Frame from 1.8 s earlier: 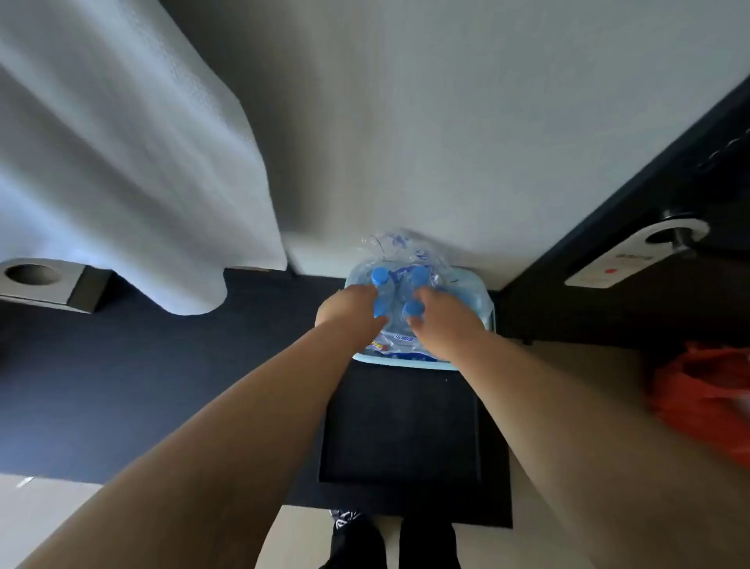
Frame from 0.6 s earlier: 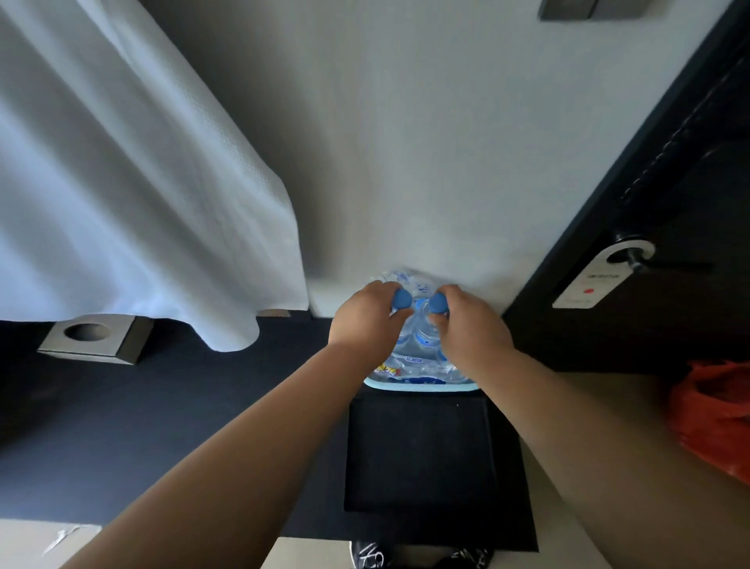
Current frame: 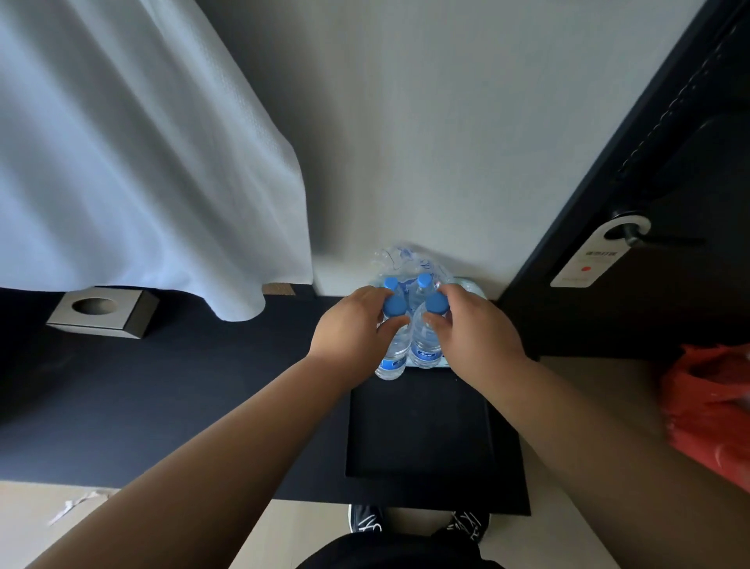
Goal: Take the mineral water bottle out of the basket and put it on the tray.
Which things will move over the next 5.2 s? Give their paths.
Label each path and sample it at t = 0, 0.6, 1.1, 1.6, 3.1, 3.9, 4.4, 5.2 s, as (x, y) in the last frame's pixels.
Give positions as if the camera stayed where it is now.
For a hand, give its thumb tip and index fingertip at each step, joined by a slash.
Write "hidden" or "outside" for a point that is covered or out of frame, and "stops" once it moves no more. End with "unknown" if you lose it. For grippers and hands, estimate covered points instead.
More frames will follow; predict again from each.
clear water bottle with blue cap: (394, 348) (390, 411) (380, 429) (375, 426) (372, 433) stops
clear water bottle with blue cap: (428, 340) (420, 402) (408, 423) (403, 428) stops
clear water bottle with blue cap: (390, 289) (390, 289) (390, 289) (390, 289) (390, 289) (399, 297) (400, 303) (413, 296)
clear water bottle with blue cap: (422, 291) (422, 291) (422, 291) (422, 291) (422, 291) (418, 297) (417, 303) (444, 296)
left hand: (401, 313)/(391, 302) (399, 369)/(391, 364) (384, 381)/(374, 385) (381, 370)/(368, 380) (362, 336)/(358, 336) (394, 287)/(391, 281) (391, 296)/(390, 290) (423, 265)/(414, 256)
right hand: (427, 310)/(441, 288) (416, 368)/(428, 363) (401, 380)/(413, 381) (395, 369)/(409, 376) (406, 349)/(407, 350) (423, 286)/(424, 271) (434, 303)/(427, 284) (442, 262)/(463, 261)

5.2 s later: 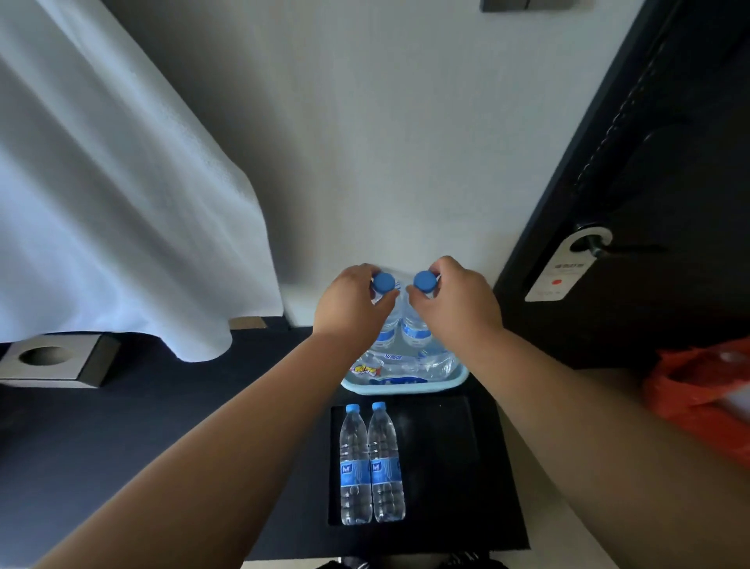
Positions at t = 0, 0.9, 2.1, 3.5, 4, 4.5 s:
clear water bottle with blue cap: (384, 321) (429, 401) (424, 473) stops
clear water bottle with blue cap: (417, 319) (461, 416) (456, 470) stops
left hand: (392, 288)/(382, 280) (443, 382)/(427, 376) (428, 408)/(408, 412) (341, 487)/(341, 485) (336, 462)/(324, 466) (329, 460)/(325, 468)
right hand: (411, 284)/(432, 282) (453, 388)/(477, 389) (441, 407)/(451, 414) (484, 467)/(492, 465) (475, 458)/(490, 459) (480, 453)/(490, 463)

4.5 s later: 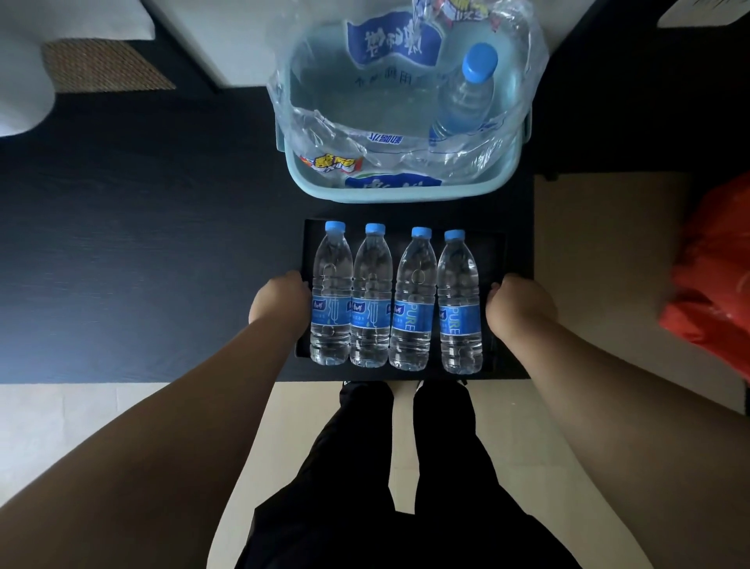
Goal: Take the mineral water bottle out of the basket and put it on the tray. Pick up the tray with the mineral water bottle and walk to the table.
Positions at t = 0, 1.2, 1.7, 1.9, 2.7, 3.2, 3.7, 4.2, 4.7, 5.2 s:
clear water bottle with blue cap: (332, 299) (293, 301) (114, 205) outside hidden hidden hidden outside outside outside
clear water bottle with blue cap: (371, 302) (361, 303) (241, 200) outside hidden hidden hidden hidden hidden outside
clear water bottle with blue cap: (414, 304) (433, 301) (399, 190) outside hidden hidden hidden hidden hidden hidden
clear water bottle with blue cap: (459, 307) (514, 300) (595, 177) outside hidden hidden hidden hidden hidden hidden
black rectangular tray: (402, 297) (399, 296) (340, 188) (219, 0) hidden hidden hidden hidden hidden hidden
left hand: (297, 286)/(293, 294) (222, 281)/(212, 312) outside outside unknown
right hand: (497, 282)/(506, 292) (575, 248)/(564, 270) outside/(739, 88) unknown

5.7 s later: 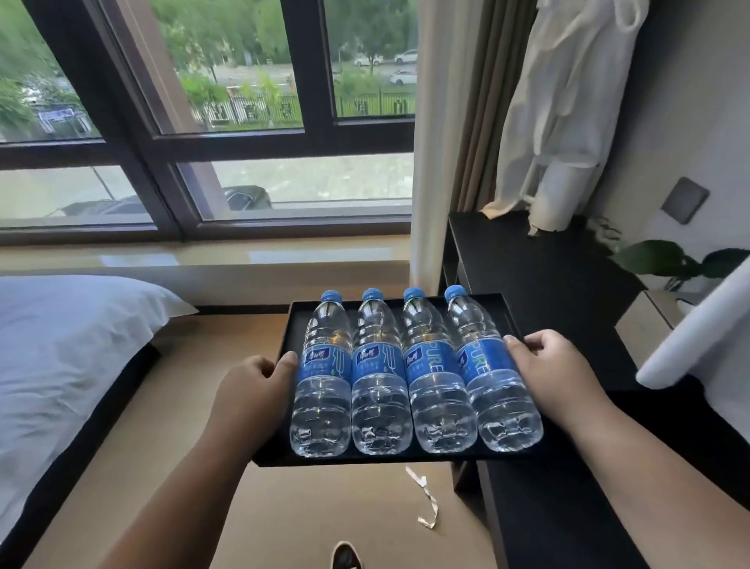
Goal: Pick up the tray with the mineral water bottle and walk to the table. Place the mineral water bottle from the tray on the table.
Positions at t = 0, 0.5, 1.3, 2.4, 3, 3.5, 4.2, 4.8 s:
clear water bottle with blue cap: (325, 374) (312, 273) (392, 223) (506, 200) (509, 237) (497, 249) stops
clear water bottle with blue cap: (379, 372) (350, 272) (419, 224) (520, 215) (516, 254) (503, 265) stops
clear water bottle with blue cap: (434, 371) (386, 270) (446, 225) (534, 231) (524, 275) (509, 287) stops
clear water bottle with blue cap: (490, 368) (419, 262) (473, 219) (549, 242) (534, 289) (518, 302) stops
black rectangular tray: (401, 374) (367, 275) (431, 230) (525, 227) (519, 267) (506, 281) stops
left hand: (289, 350)/(285, 382) (289, 245)/(284, 266) (381, 202)/(374, 216) (503, 187)/(493, 193) (508, 229)/(499, 228) (499, 241)/(494, 245) (493, 242)/(486, 239) (520, 226)/(510, 225)
right hand: (504, 337)/(518, 344) (442, 254)/(452, 263) (490, 216)/(499, 222) (574, 248)/(582, 255) (551, 295)/(557, 303) (536, 310)/(539, 313) (527, 313)/(532, 322) (547, 282)/(538, 285)

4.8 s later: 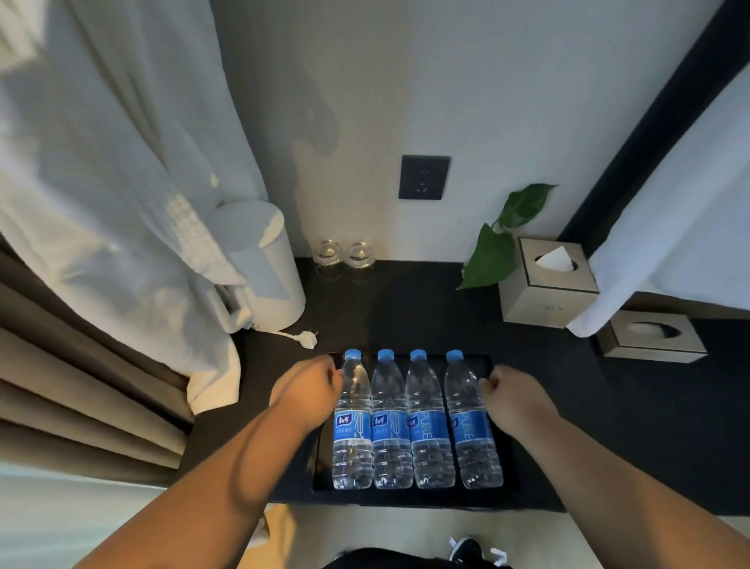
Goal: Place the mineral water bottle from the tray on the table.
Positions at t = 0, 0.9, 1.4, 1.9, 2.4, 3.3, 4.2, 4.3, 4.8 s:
clear water bottle with blue cap: (353, 422) (350, 429) (353, 433) (359, 389) (380, 283) (401, 239) (402, 231) stops
clear water bottle with blue cap: (390, 422) (389, 429) (394, 433) (400, 390) (422, 275) (425, 242) (431, 232) stops
left hand: (337, 368)/(324, 384) (355, 355)/(342, 368) (366, 350)/(351, 358) (377, 321)/(356, 328) (388, 254)/(376, 247) (403, 218)/(401, 203) (443, 329)/(429, 325) (450, 336)/(430, 337) (454, 342)/(437, 347)
right hand: (484, 379)/(491, 395) (381, 346)/(397, 349) (370, 358)/(396, 363) (384, 325)/(407, 328) (417, 246)/(422, 237) (428, 218)/(425, 200) (464, 334)/(469, 335) (463, 340)/(473, 337) (454, 355)/(477, 363)

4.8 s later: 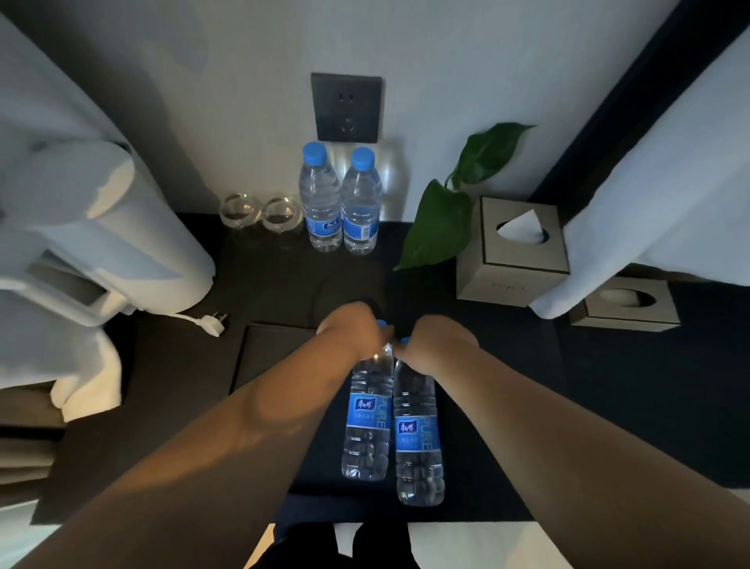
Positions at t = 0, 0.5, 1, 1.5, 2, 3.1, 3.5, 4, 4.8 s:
clear water bottle with blue cap: (369, 406) (355, 419) (344, 324) (312, 254) (313, 240) (317, 242) (313, 242) (312, 257) (311, 257)
clear water bottle with blue cap: (417, 428) (421, 430) (395, 333) (357, 252) (350, 240) (351, 244) (350, 244) (350, 257) (355, 257)
left hand: (392, 329)/(371, 334) (382, 333)/(356, 335) (344, 306)/(346, 288) (318, 218)/(326, 206) (320, 204)/(321, 190) (318, 218)/(311, 171) (316, 207)/(314, 171) (308, 222)/(309, 217) (319, 153)/(323, 138)
right hand: (391, 345)/(417, 354) (395, 344)/(421, 345) (388, 300)/(394, 282) (363, 215)/(357, 195) (353, 206)/(340, 190) (358, 218)/(343, 196) (349, 208)/(346, 177) (358, 223)/(359, 212) (356, 155)/(363, 144)

